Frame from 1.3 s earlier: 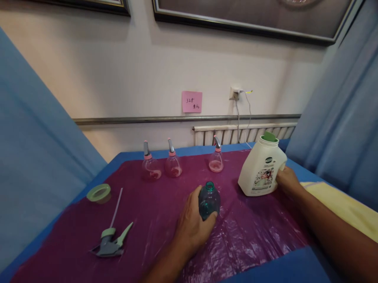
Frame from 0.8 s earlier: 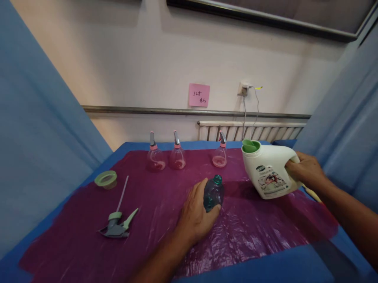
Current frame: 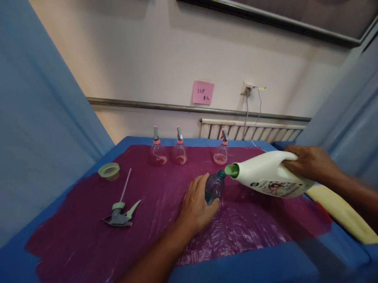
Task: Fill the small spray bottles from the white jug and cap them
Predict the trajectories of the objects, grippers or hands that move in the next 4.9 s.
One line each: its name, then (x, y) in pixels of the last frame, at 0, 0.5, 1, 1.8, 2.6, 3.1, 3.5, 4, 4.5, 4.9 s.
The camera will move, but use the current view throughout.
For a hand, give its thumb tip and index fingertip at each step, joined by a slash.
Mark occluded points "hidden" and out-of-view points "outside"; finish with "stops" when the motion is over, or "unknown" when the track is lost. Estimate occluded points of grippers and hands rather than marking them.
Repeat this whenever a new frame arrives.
white jug with green spout: (272, 175) (275, 172) (277, 170) (279, 168) (280, 168) stops
right hand: (283, 160)/(285, 161) (285, 156)/(289, 156) (286, 155)/(291, 154) (288, 153)/(293, 151) (289, 152)/(297, 150) (289, 151)/(296, 150) stops

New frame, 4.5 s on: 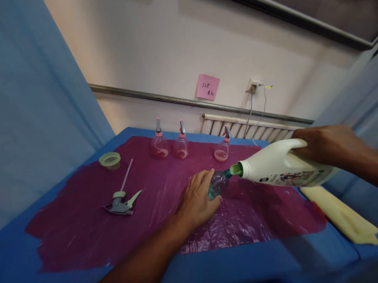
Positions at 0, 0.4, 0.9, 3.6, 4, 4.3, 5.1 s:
white jug with green spout: (282, 164) (282, 163) (282, 164) hidden (274, 160) stops
teal spray bottle: (219, 184) (219, 184) (219, 184) (214, 184) (214, 183) (214, 182) (210, 185)
grey and green spray head: (120, 205) (120, 205) (120, 205) (120, 205) (120, 205) (113, 220) (189, 136)

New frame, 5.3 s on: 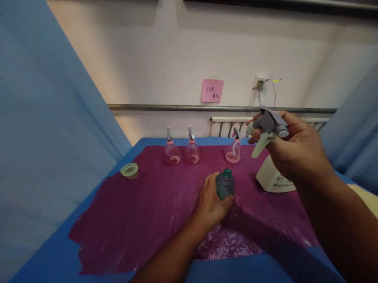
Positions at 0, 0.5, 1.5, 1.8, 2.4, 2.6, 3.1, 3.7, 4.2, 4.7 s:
teal spray bottle: (225, 185) (226, 184) (228, 186) (229, 188) (231, 190) (232, 189) (230, 192) (230, 191) (231, 191) (232, 187)
grey and green spray head: (269, 126) (240, 156) (238, 165) (234, 168) (232, 169) (233, 168) (232, 171) (231, 171) (230, 170) (231, 167)
left hand: (229, 197)/(220, 173) (228, 197)/(220, 173) (232, 197)/(225, 171) (234, 200)/(225, 168) (234, 200)/(231, 170) (235, 200)/(231, 171) (233, 200)/(233, 176) (233, 200)/(234, 178) (233, 198)/(232, 178) (232, 197)/(229, 177)
right hand: (249, 134)/(257, 123) (233, 163)/(235, 155) (231, 174)/(230, 170) (231, 174)/(234, 169) (231, 176)/(230, 164) (237, 173)/(234, 156) (228, 181)/(232, 159) (231, 183)/(233, 158) (227, 181)/(231, 162) (228, 179)/(230, 163)

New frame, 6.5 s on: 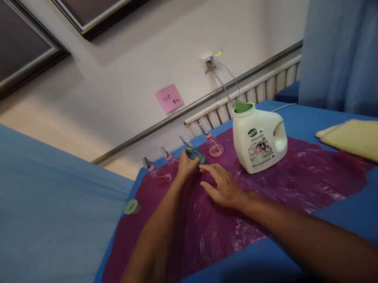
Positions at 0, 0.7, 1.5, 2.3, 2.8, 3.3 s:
clear pink spray bottle: (173, 164) (178, 168) (203, 193) (214, 198) stops
grey and pink spray head: (165, 153) (167, 154) (193, 168) (201, 181) stops
left hand: (198, 159)/(191, 150) (180, 169)/(166, 164) (208, 194)/(199, 177) (223, 203)/(210, 181) (224, 206)/(211, 183) (224, 207)/(209, 183)
right hand: (204, 182)/(199, 170) (204, 185)/(198, 176) (204, 182)/(202, 169) (210, 189)/(205, 164) (208, 192)/(205, 166) (208, 191)/(207, 166)

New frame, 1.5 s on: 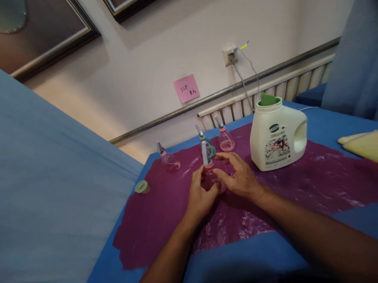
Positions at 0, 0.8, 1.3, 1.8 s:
clear pink spray bottle: (212, 180) (220, 187) stops
grey and pink spray head: (206, 155) (212, 168) stops
left hand: (216, 182)/(208, 166) (230, 193)/(219, 170) (231, 195)/(220, 172) (231, 196)/(219, 171)
right hand: (216, 169)/(215, 157) (220, 177)/(218, 152) stops

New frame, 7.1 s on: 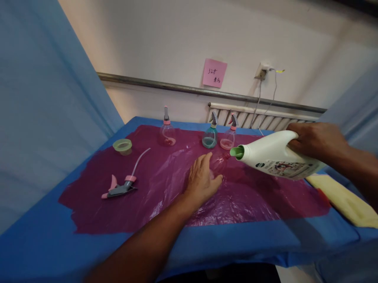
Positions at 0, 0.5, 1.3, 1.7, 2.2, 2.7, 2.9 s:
white jug with green spout: (279, 156) (281, 152) (285, 151) stops
right hand: (289, 139)/(291, 138) (290, 136)/(294, 135) (292, 134)/(297, 133) stops

